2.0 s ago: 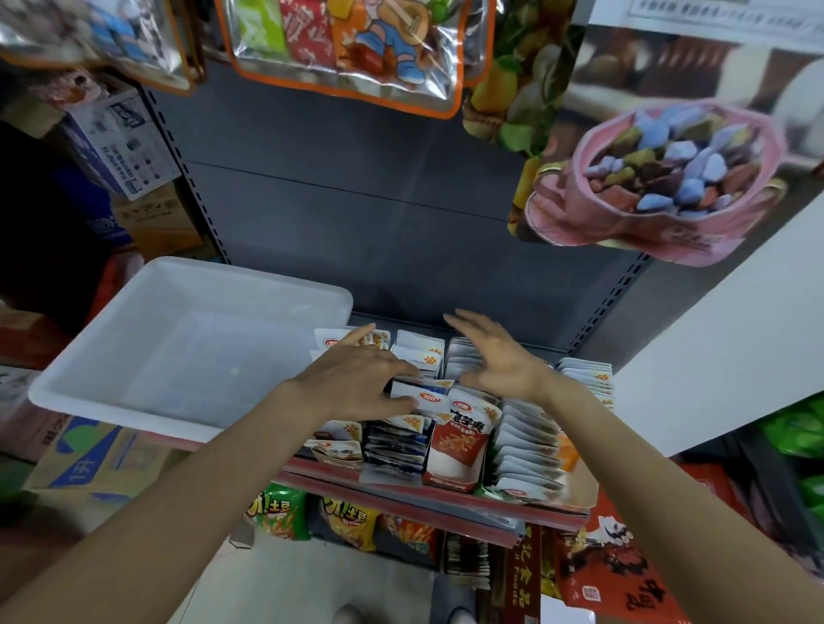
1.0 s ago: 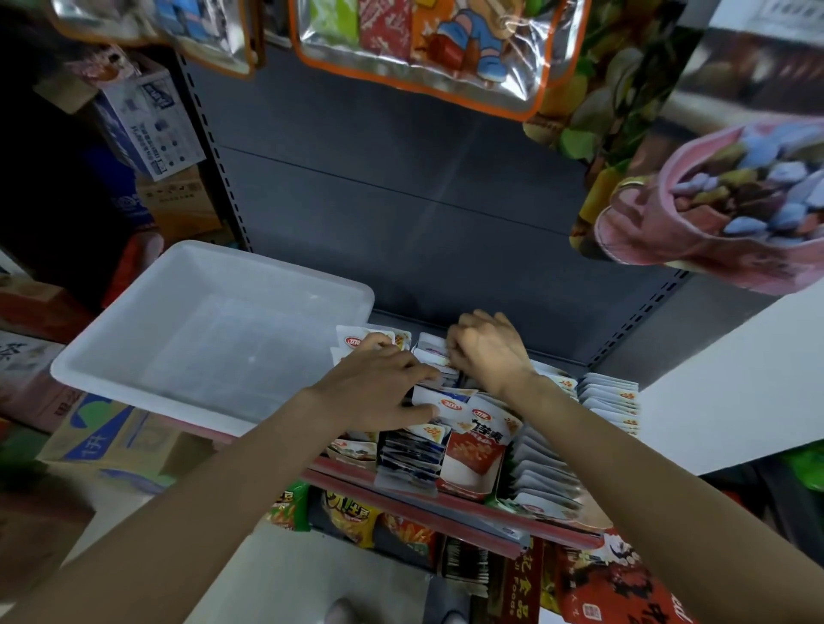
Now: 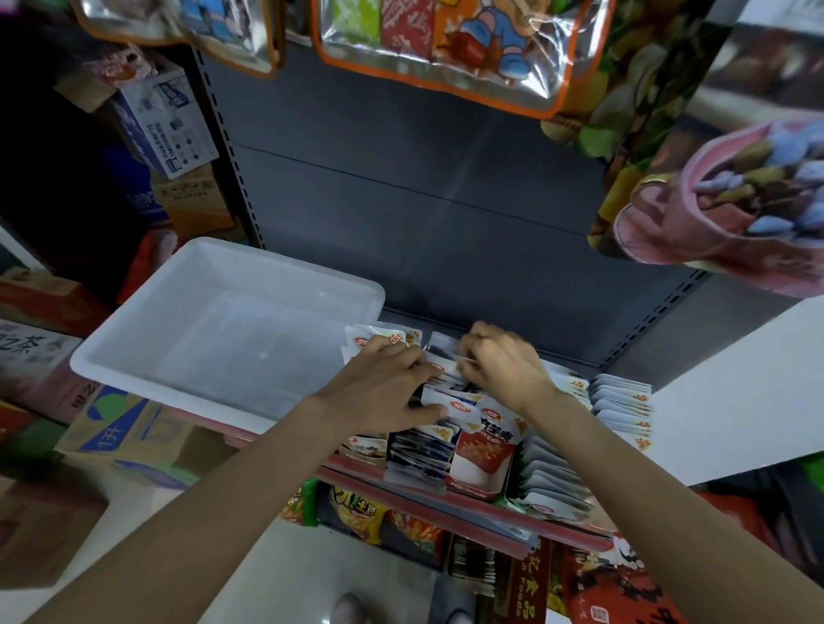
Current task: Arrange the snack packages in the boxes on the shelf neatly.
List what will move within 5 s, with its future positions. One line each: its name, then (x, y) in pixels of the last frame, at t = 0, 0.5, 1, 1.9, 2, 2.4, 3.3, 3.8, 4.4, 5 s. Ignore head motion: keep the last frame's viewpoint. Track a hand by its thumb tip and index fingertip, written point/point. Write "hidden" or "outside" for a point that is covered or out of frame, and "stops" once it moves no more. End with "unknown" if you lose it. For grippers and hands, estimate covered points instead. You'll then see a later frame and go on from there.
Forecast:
left hand: (448, 408)/(443, 365) (446, 405)/(441, 367) (451, 405)/(442, 339) (455, 406)/(449, 333) (454, 405)/(448, 333) (452, 410)/(439, 363) (445, 410)/(433, 368) (444, 408)/(437, 368) (449, 403)/(440, 369) (448, 404)/(440, 341)
right hand: (464, 353)/(466, 353) (461, 353)/(466, 362) (459, 359)/(451, 355) (461, 349)/(461, 350) (463, 340)/(461, 344) (467, 339)/(458, 339) (464, 349)/(463, 355) (451, 372)/(456, 367) (477, 355)/(457, 353) (463, 350)/(455, 334)

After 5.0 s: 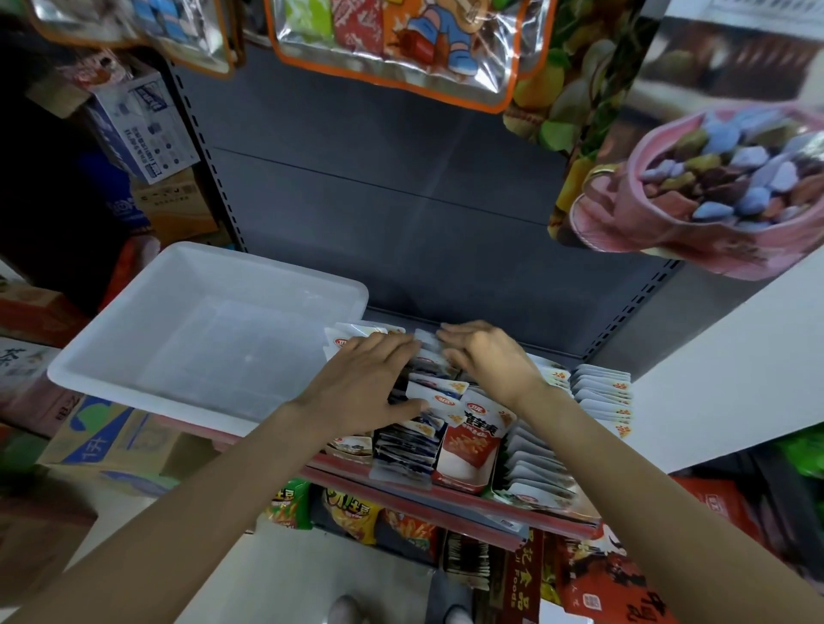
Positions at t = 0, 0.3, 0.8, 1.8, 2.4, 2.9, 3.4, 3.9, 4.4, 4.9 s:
left hand: (431, 399)/(422, 337) (422, 399)/(415, 371) (424, 401)/(415, 392) (422, 398)/(409, 404) (419, 401)/(407, 405) (420, 406)/(407, 406) (419, 404)/(421, 392) (417, 408)/(422, 375) (415, 412)/(415, 378) (423, 411)/(422, 366)
right hand: (445, 346)/(437, 331) (432, 356)/(428, 360) (458, 357)/(464, 365) (457, 355)/(439, 352) (429, 361)/(424, 345) (423, 354)/(421, 346) (436, 375)/(424, 355) (462, 349)/(440, 351) (453, 360)/(445, 360) (443, 363)/(438, 362)

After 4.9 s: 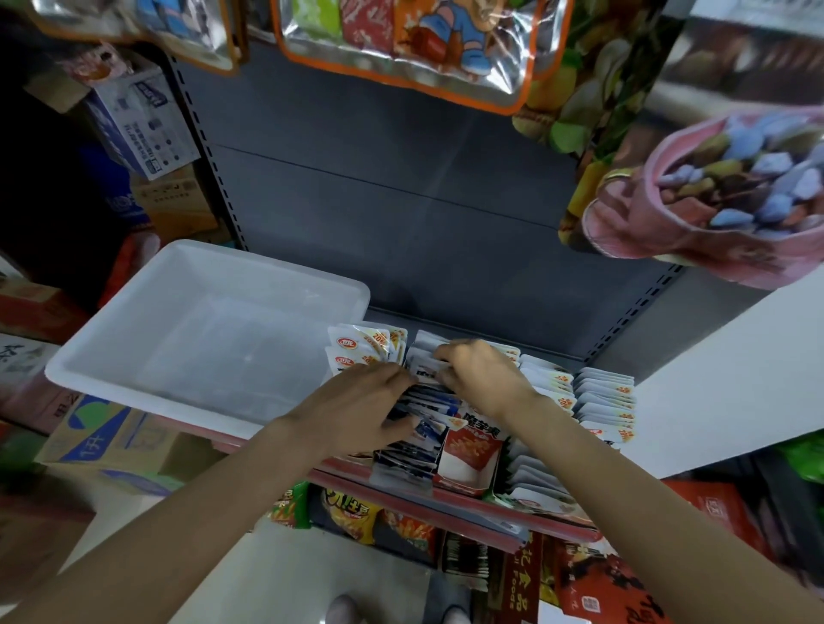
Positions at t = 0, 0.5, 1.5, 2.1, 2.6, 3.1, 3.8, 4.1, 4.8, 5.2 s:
bunch of blue and white snack packets: (422, 410) (421, 412) (423, 415) (422, 425) (424, 421) (420, 423) (420, 424) (417, 429) (420, 439) (419, 441)
left hand: (426, 415)/(425, 369) (422, 411)/(430, 368) (405, 390)/(417, 358) (416, 408)/(428, 391) (404, 398)/(427, 388) (397, 414)/(422, 403) (404, 410)/(405, 392) (414, 464)/(404, 423) (410, 475)/(404, 440) (393, 466)/(410, 427)
right hand: (446, 365)/(440, 364) (435, 363)/(432, 355) (453, 378)/(455, 388) (442, 402)/(434, 392) (463, 383)/(432, 383) (458, 387)/(428, 381) (444, 383)/(444, 396) (434, 422)/(430, 392) (463, 453)/(449, 433) (459, 460)/(441, 448)

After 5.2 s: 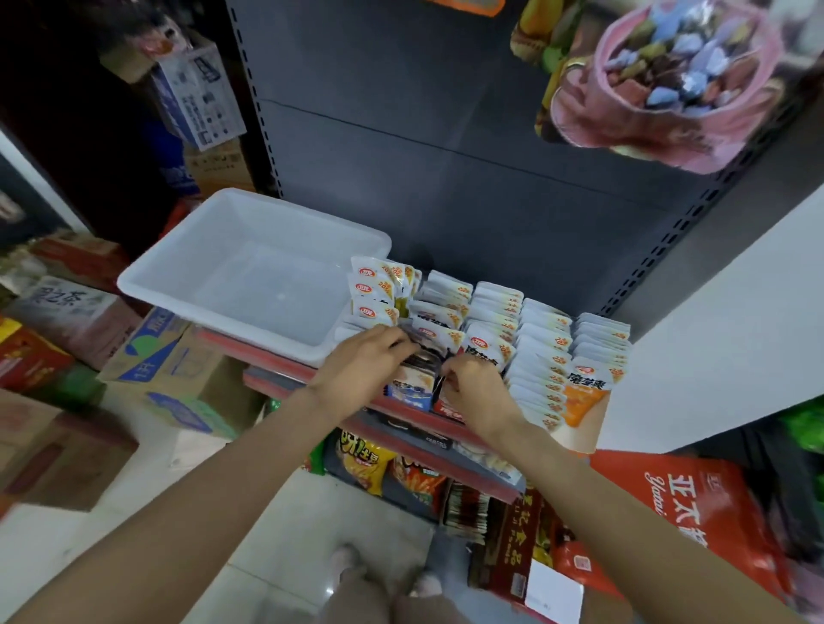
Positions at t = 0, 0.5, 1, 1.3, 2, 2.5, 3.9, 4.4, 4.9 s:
left hand: (398, 376)/(415, 345) (402, 380)/(428, 338) (410, 356)/(430, 340) (412, 356)/(428, 328) (389, 404)/(410, 350) (386, 401)/(407, 372) (390, 383)/(407, 357) (394, 395)/(415, 340) (421, 335)/(425, 307)
right hand: (457, 379)/(442, 370) (446, 408)/(438, 382) (458, 411)/(437, 381) (451, 401)/(446, 383) (453, 349)/(455, 326) (460, 347)/(452, 342) (446, 355)/(444, 359) (442, 334)/(441, 329) (452, 325)/(449, 325)

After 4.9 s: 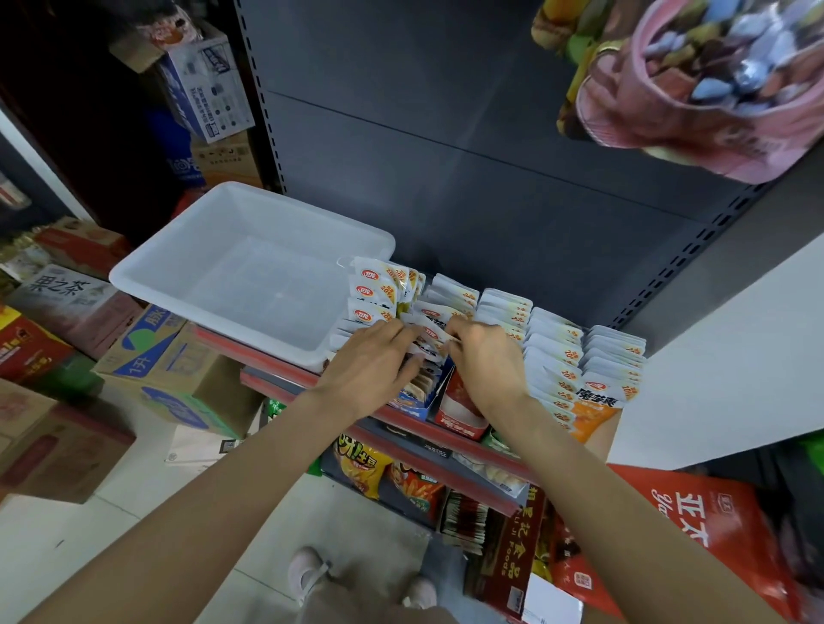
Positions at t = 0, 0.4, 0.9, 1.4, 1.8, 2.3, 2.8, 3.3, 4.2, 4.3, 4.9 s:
left hand: (423, 344)/(428, 313) (400, 340)/(412, 326) (369, 385)/(394, 359) (410, 341)/(432, 303) (413, 339)/(429, 322) (406, 344)/(424, 328) (405, 348)/(419, 336) (403, 349)/(418, 337) (398, 354)/(413, 347) (405, 345)/(415, 336) (419, 340)/(432, 313)
right hand: (456, 334)/(453, 333) (462, 334)/(454, 346) (445, 342)/(429, 338) (451, 325)/(451, 326) (455, 323)/(454, 332) (450, 329)/(448, 326) (455, 331)/(461, 316) (458, 348)/(460, 349) (458, 358)/(447, 364) (461, 367)/(446, 364) (483, 332)/(470, 321)

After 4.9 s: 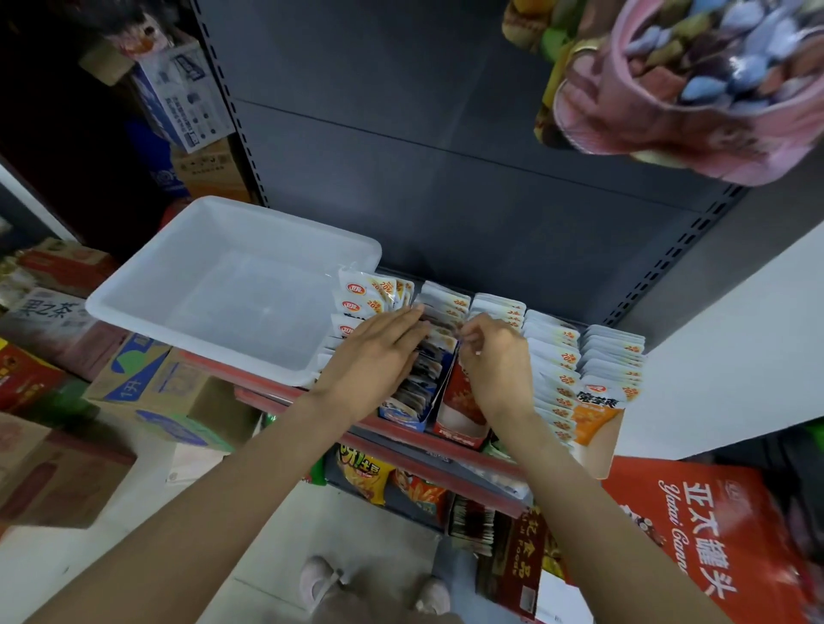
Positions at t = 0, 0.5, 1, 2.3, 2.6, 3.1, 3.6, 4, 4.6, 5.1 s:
left hand: (409, 354)/(422, 325) (384, 367)/(407, 341) (386, 360)/(418, 317) (401, 324)/(409, 322) (400, 331)/(414, 333) (383, 338)/(409, 286) (409, 327)/(429, 285) (405, 334)/(423, 301) (462, 323)/(450, 288) (371, 387)/(385, 370)
right hand: (476, 342)/(462, 331) (470, 359)/(450, 349) (457, 355)/(437, 351) (469, 337)/(454, 330) (464, 329)/(453, 331) (466, 307)/(455, 300) (460, 315)/(453, 314) (462, 325)/(439, 311) (480, 310)/(444, 293) (446, 406)/(436, 399)

